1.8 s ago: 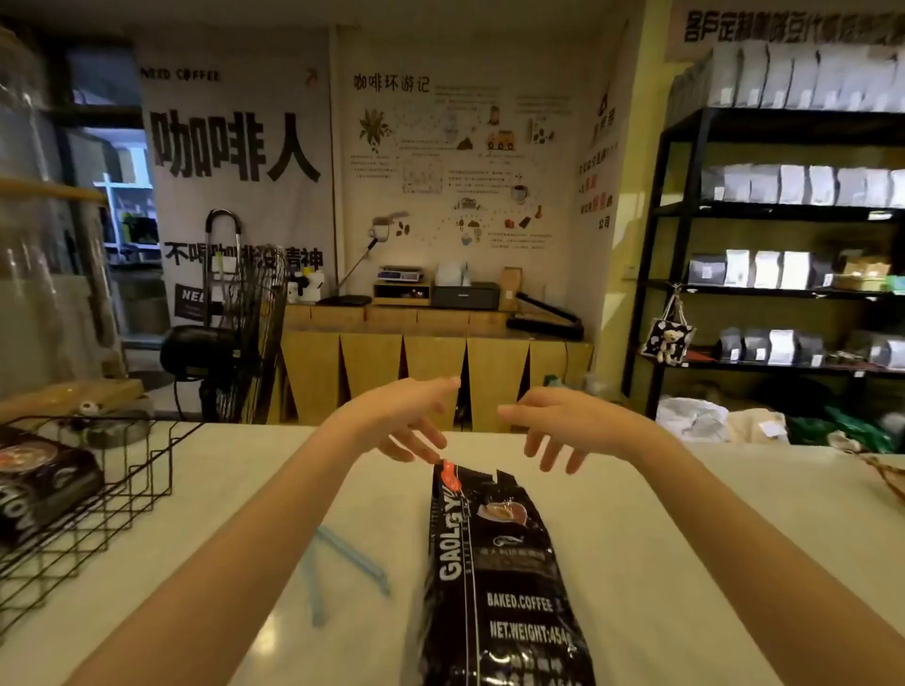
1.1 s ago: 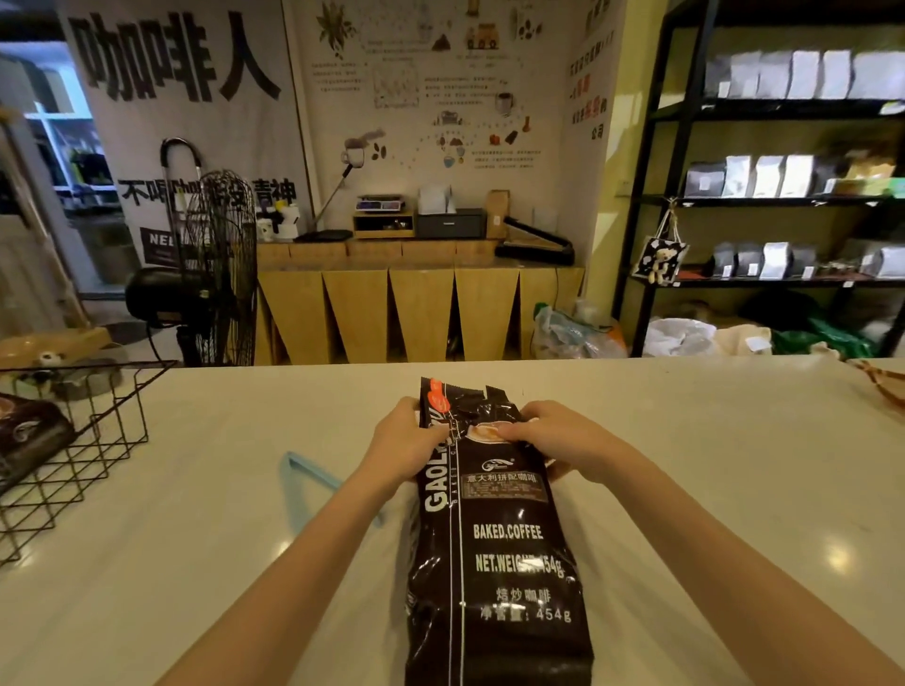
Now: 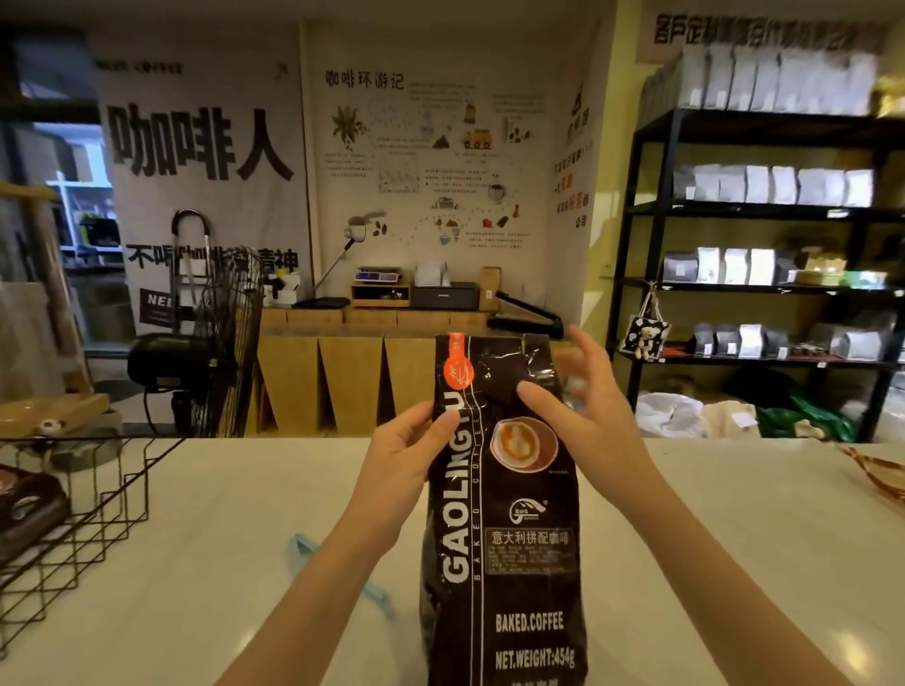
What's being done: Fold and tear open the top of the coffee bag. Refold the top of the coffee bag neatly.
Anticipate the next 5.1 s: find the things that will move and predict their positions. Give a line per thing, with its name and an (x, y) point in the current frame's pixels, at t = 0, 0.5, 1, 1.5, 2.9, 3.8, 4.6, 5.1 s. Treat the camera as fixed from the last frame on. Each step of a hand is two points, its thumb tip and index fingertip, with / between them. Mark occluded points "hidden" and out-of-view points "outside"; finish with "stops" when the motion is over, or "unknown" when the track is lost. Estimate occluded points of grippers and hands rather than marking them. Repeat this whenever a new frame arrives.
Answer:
dark brown coffee bag: (502, 530) (513, 544) (525, 550) (516, 549) (513, 536) stops
left hand: (460, 413)/(478, 409) (486, 421)/(495, 408) (532, 467)/(513, 441) (516, 461)/(505, 445) (557, 313)/(537, 348) (479, 446)/(442, 400) (460, 446)/(459, 412) (469, 436)/(460, 456)
right hand: (522, 379)/(562, 324) (394, 344)/(450, 370) (473, 336)/(478, 359) (434, 336)/(473, 359) (497, 477)/(508, 448) (523, 448)/(551, 406) (556, 479)/(514, 486) (540, 463)/(518, 464)

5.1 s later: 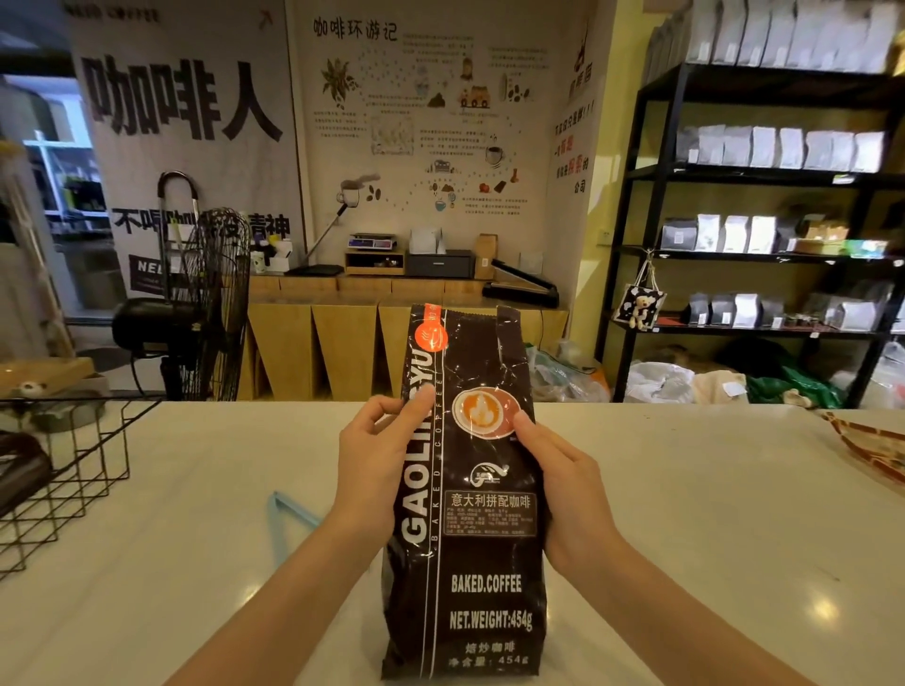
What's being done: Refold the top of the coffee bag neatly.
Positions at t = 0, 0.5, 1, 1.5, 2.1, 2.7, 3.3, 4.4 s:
dark brown coffee bag: (467, 494) (460, 493) (462, 492) (463, 491) (463, 498) (470, 520) (468, 528) (468, 527)
left hand: (436, 394)/(426, 414) (422, 381)/(405, 377) (430, 374)/(438, 378) (443, 368)/(450, 372) (439, 349)/(457, 368) (452, 417)/(448, 322) (451, 397)/(447, 374) (448, 391)/(449, 376)
right hand: (506, 421)/(486, 423) (489, 410)/(492, 415) (488, 393)/(474, 403) (489, 375)/(482, 392) (507, 351)/(522, 299) (516, 418)/(510, 333) (504, 405)/(503, 349) (508, 399)/(497, 395)

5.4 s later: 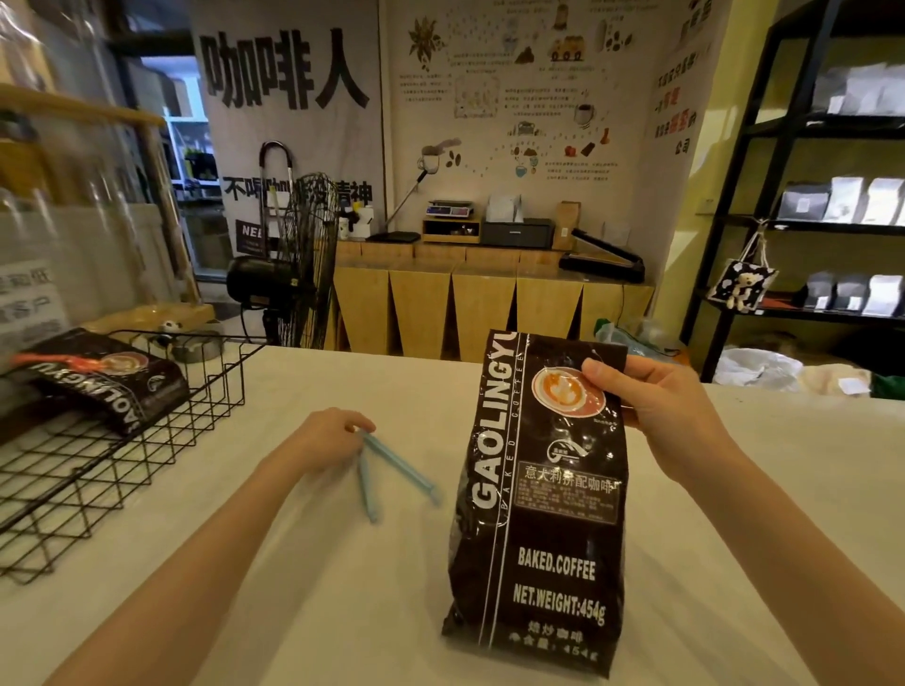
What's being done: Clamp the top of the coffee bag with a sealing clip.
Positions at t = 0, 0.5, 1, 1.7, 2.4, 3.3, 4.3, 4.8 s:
light blue sealing clip: (387, 470) (394, 451) (437, 344) (473, 362) (528, 374) (567, 357) (570, 353) (594, 355)
left hand: (358, 438)/(374, 425) (363, 429)/(367, 427) (400, 340)/(402, 346) (452, 361)/(459, 375) (489, 337)/(500, 354) (532, 350)/(530, 343) (530, 337)/(539, 309) (622, 332)/(631, 332)
right hand: (587, 367)/(574, 368) (582, 366)/(573, 372) (588, 364)/(571, 361) (580, 360)/(571, 353) (580, 364)/(573, 361) (587, 364)/(598, 321) (607, 359)/(603, 361) (614, 363)/(601, 348)

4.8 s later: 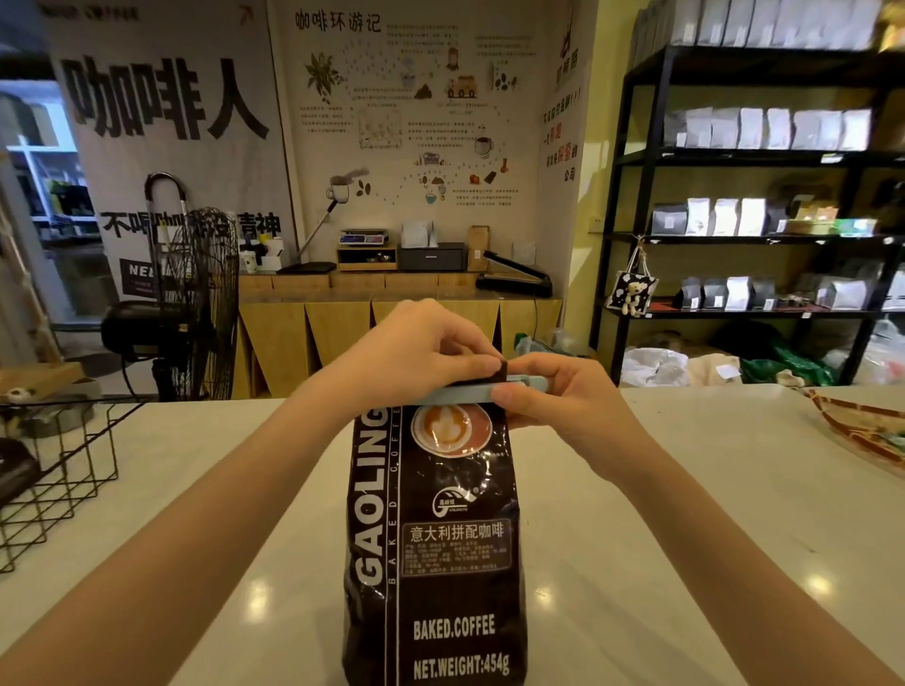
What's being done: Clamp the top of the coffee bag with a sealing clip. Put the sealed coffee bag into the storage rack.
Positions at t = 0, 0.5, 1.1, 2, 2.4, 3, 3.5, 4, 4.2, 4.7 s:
dark brown coffee bag: (436, 543) (434, 545) (429, 537) (426, 539) (424, 548) (430, 536) (430, 535) (360, 492) (214, 435) outside
light blue sealing clip: (461, 393) (455, 396) (473, 388) (470, 388) (473, 390) (459, 390) (427, 396) (341, 365) (173, 303) outside
left hand: (502, 360)/(512, 358) (496, 359)/(501, 359) (477, 393)/(493, 356) (474, 388)/(494, 347) (473, 393)/(500, 357) (454, 388)/(456, 343) (393, 546)/(400, 475) (320, 476)/(329, 444) (148, 419)/(172, 395) outside
right hand: (496, 392)/(485, 378) (489, 387)/(488, 380) (493, 395)/(471, 380) (485, 384)/(478, 371) (500, 394)/(477, 380) (488, 387)/(467, 381) (484, 402)/(469, 390) (408, 477)/(408, 419) (271, 411)/(282, 377) outside

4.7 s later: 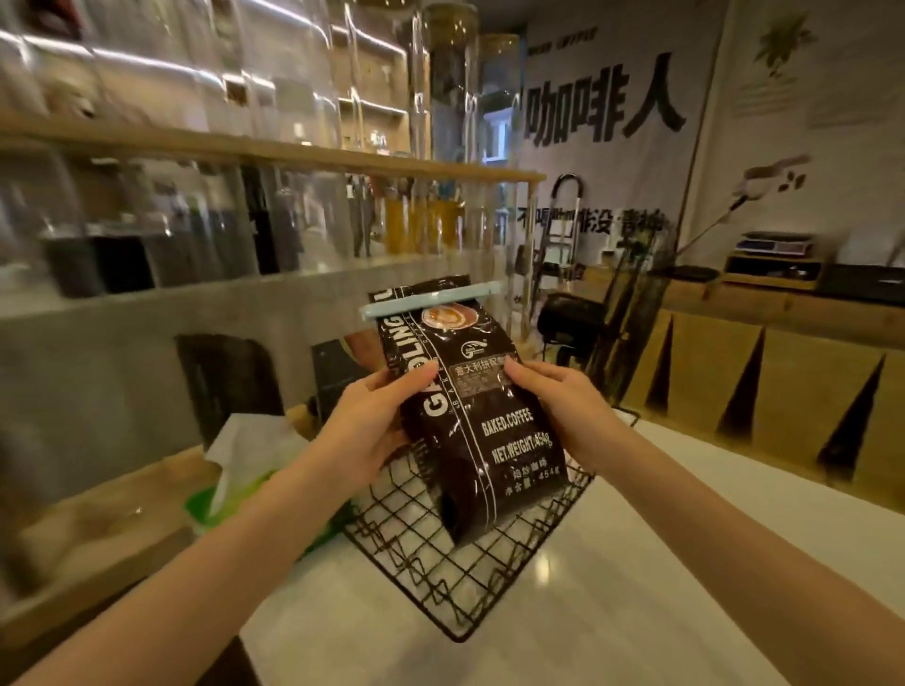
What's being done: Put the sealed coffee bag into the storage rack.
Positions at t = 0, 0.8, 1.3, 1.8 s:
dark brown coffee bag: (470, 406) (433, 476) stops
light blue sealing clip: (430, 298) (377, 398) (373, 407) (385, 406)
left hand: (443, 373)/(433, 366) (404, 453)/(399, 445) (403, 451)/(399, 451) (394, 428)/(392, 435)
right hand: (500, 366)/(498, 367) (444, 432)/(441, 435) (436, 431)/(434, 447) (448, 425)/(448, 434)

